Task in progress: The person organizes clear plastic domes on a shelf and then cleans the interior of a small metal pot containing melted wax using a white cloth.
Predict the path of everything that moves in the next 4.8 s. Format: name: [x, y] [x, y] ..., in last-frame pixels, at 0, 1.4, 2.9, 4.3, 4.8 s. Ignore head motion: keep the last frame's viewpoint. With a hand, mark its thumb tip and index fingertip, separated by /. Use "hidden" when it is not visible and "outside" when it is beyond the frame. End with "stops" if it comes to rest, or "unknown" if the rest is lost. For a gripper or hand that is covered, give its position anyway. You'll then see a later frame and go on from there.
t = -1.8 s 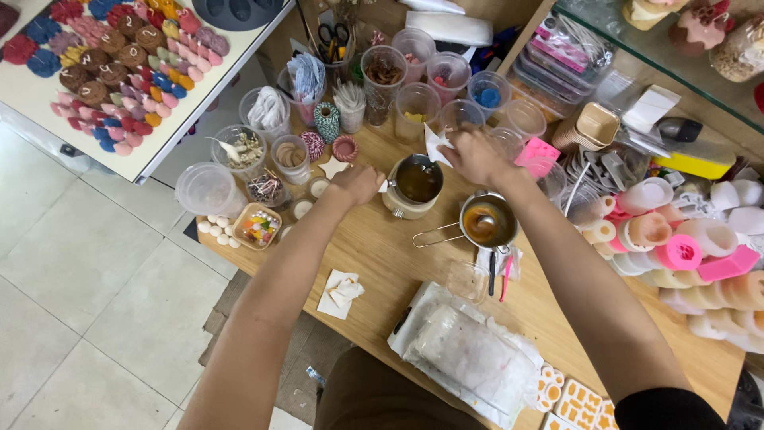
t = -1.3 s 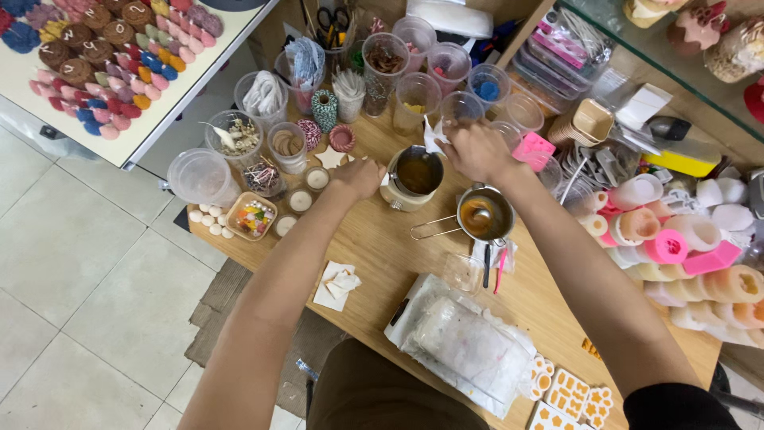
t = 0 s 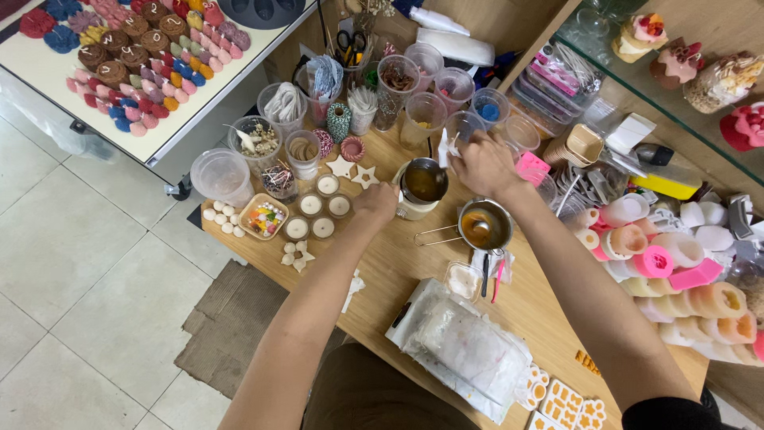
small dark metal pot: [424, 182] [423, 181] [418, 181] [406, 179] [424, 180]
long gold spoon: [439, 174] [448, 175] [454, 182] stops
folded white tissue: [399, 197] [397, 196] [376, 215] [362, 211] [382, 213]
crumpled white tissue: [446, 147] [462, 164] [528, 191] [554, 319] [531, 317]
left hand: [395, 185]/[387, 197] [392, 185]/[384, 198] [360, 217]/[367, 222] [392, 208]/[397, 213] [352, 214]/[338, 208]
right hand: [452, 160]/[460, 155] [462, 166]/[470, 175] [523, 188]/[548, 178] [551, 313]/[572, 300] [545, 317]/[541, 302]

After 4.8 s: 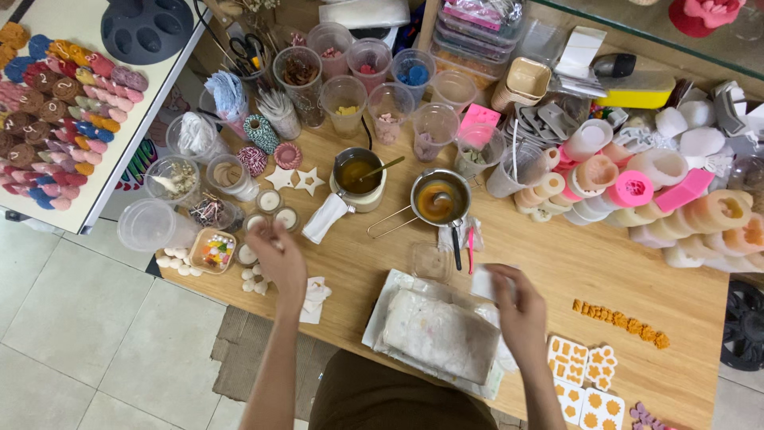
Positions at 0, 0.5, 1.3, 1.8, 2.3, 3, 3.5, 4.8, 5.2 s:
small dark metal pot: [357, 172] [357, 172] [260, 224] [242, 278] [321, 265] [450, 327] stops
steel melting pot with wire handle: [439, 198] [439, 199] [424, 193] [360, 169] stops
long gold spoon: [381, 168] [381, 168] [381, 168] [381, 168] [381, 168] [381, 168] [467, 320] [463, 302] [465, 307]
folded white tissue: [325, 217] [345, 214] [266, 287] [255, 346] [315, 336] [419, 380] [420, 378] [423, 376] [415, 385]
crumpled white tissue: [485, 283] [397, 232] [380, 224] [333, 212] [441, 238] [531, 316] [501, 335] [497, 311] [499, 314]
left hand: [292, 229]/[280, 226] [338, 207]/[328, 208] [256, 280]/[248, 281] [239, 343]/[233, 346] [301, 331]/[294, 327] [413, 373]/[405, 358] [414, 371]/[406, 355] [417, 372]/[405, 361] [413, 365]/[408, 364]
right hand: [497, 280]/[491, 265] [401, 224]/[399, 229] [383, 238]/[386, 217] [341, 222]/[337, 204] [446, 239]/[449, 232] [535, 335]/[547, 317] [511, 352]/[504, 337] [507, 312]/[509, 322] [507, 315]/[504, 322]

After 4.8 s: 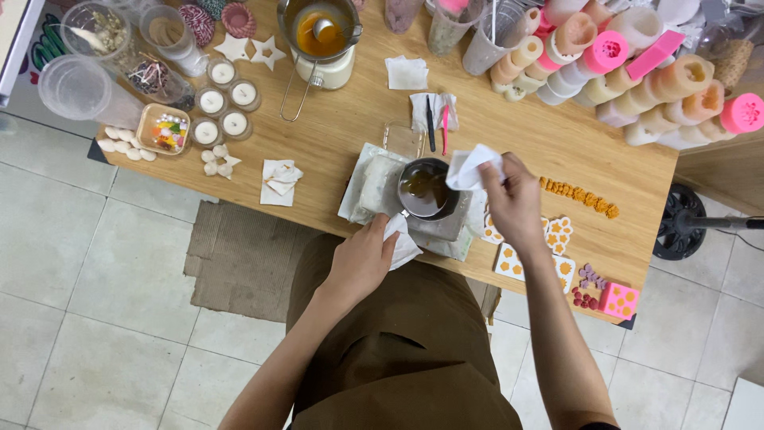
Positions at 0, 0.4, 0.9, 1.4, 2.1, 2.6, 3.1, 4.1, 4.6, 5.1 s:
folded white tissue: [402, 241] [394, 249] [393, 250] [393, 249] [398, 252] [393, 240] [380, 236] [385, 234] [388, 240] [401, 228]
crumpled white tissue: [473, 167] [475, 170] [471, 174] [462, 181] [462, 175] [474, 170] [456, 180] [473, 182] [470, 179] [481, 207]
left hand: [396, 235]/[384, 229] [393, 227]/[387, 232] [399, 241]/[394, 243] [395, 246]/[398, 235] [394, 243]/[405, 237] [402, 232]/[411, 235] [407, 228]/[403, 238] [394, 215]/[393, 217] [399, 214]/[395, 219] [402, 225]/[400, 244]
right hand: [483, 166]/[484, 178] [483, 168]/[479, 179] [486, 171]/[480, 175] [478, 170]/[472, 176] [480, 170]/[482, 173] [477, 167]/[478, 172] [474, 172]/[474, 173] [481, 175]/[481, 182] [485, 172]/[487, 179] [494, 208]/[485, 199]

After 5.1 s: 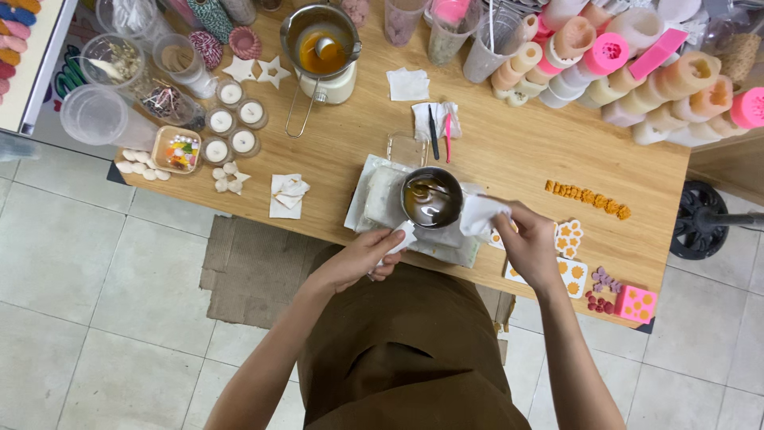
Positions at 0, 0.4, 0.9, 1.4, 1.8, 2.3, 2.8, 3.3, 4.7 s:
long gold spoon: [439, 197] [448, 206] [454, 205] [454, 208] [465, 215] [460, 213] [464, 204] [463, 208] [447, 218]
crumpled white tissue: [481, 214] [485, 244] [490, 243] [495, 246] [507, 255] [499, 251] [503, 232] [500, 234] [483, 230]
left hand: [403, 235]/[402, 253] [404, 231]/[401, 252] [401, 230]/[398, 253] [399, 221]/[394, 246] [400, 221]/[396, 247] [402, 222]/[393, 245] stops
right hand: [494, 215]/[485, 206] [505, 247]/[487, 222] [509, 252]/[489, 225] [513, 251]/[492, 227] [527, 258]/[506, 237] [524, 254]/[501, 234] [519, 235]/[510, 213] [513, 238]/[507, 215] [495, 234]/[494, 215]

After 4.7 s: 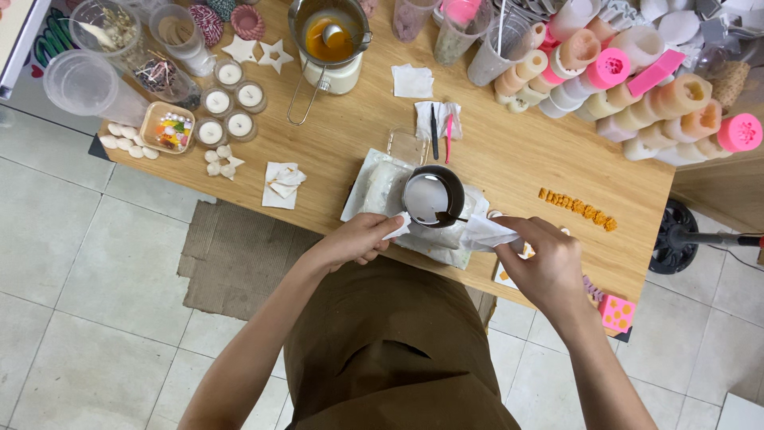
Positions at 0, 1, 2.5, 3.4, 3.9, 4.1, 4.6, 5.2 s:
long gold spoon: [452, 219] [443, 222] [452, 208] [433, 195] [448, 195] stops
crumpled white tissue: [487, 233] [493, 224] [494, 217] [469, 198] [489, 199] [488, 203] [497, 198] [495, 188]
right hand: [499, 238]/[500, 218] [505, 232]/[506, 222] [508, 220]/[509, 209] [480, 197]/[474, 174] [507, 200]/[492, 185] [517, 198]/[497, 195] [489, 211]/[493, 191] [493, 198]/[501, 197]

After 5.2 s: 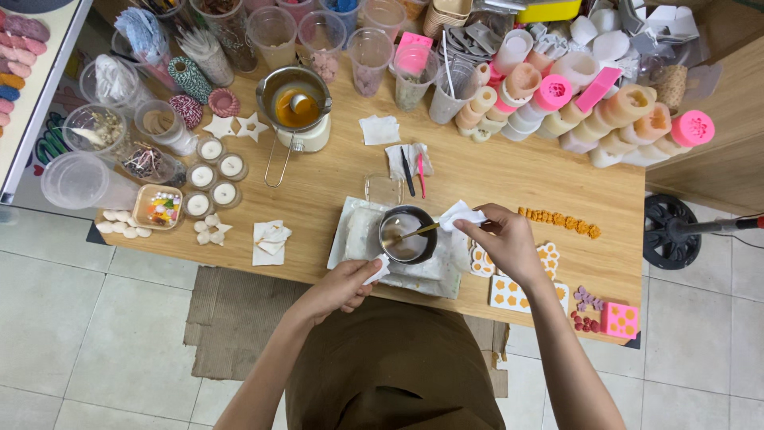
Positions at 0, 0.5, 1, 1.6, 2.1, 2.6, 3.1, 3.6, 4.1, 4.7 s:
long gold spoon: [418, 232] [421, 230] [410, 235] [421, 228] [415, 236] [415, 227] [402, 226] [387, 224] [381, 237] [390, 248]
crumpled white tissue: [460, 217] [462, 216] [436, 216] [454, 210] [442, 217] [446, 219] [416, 225] [412, 229] [408, 248] [407, 263]
right hand: [459, 227]/[468, 225] [458, 222]/[459, 224] [440, 217]/[435, 225] [457, 207]/[453, 222] [447, 209]/[442, 219] [448, 215]/[443, 216] [421, 227]/[418, 219] [416, 229]/[413, 219] [415, 251]/[405, 237] [423, 276]/[399, 259]

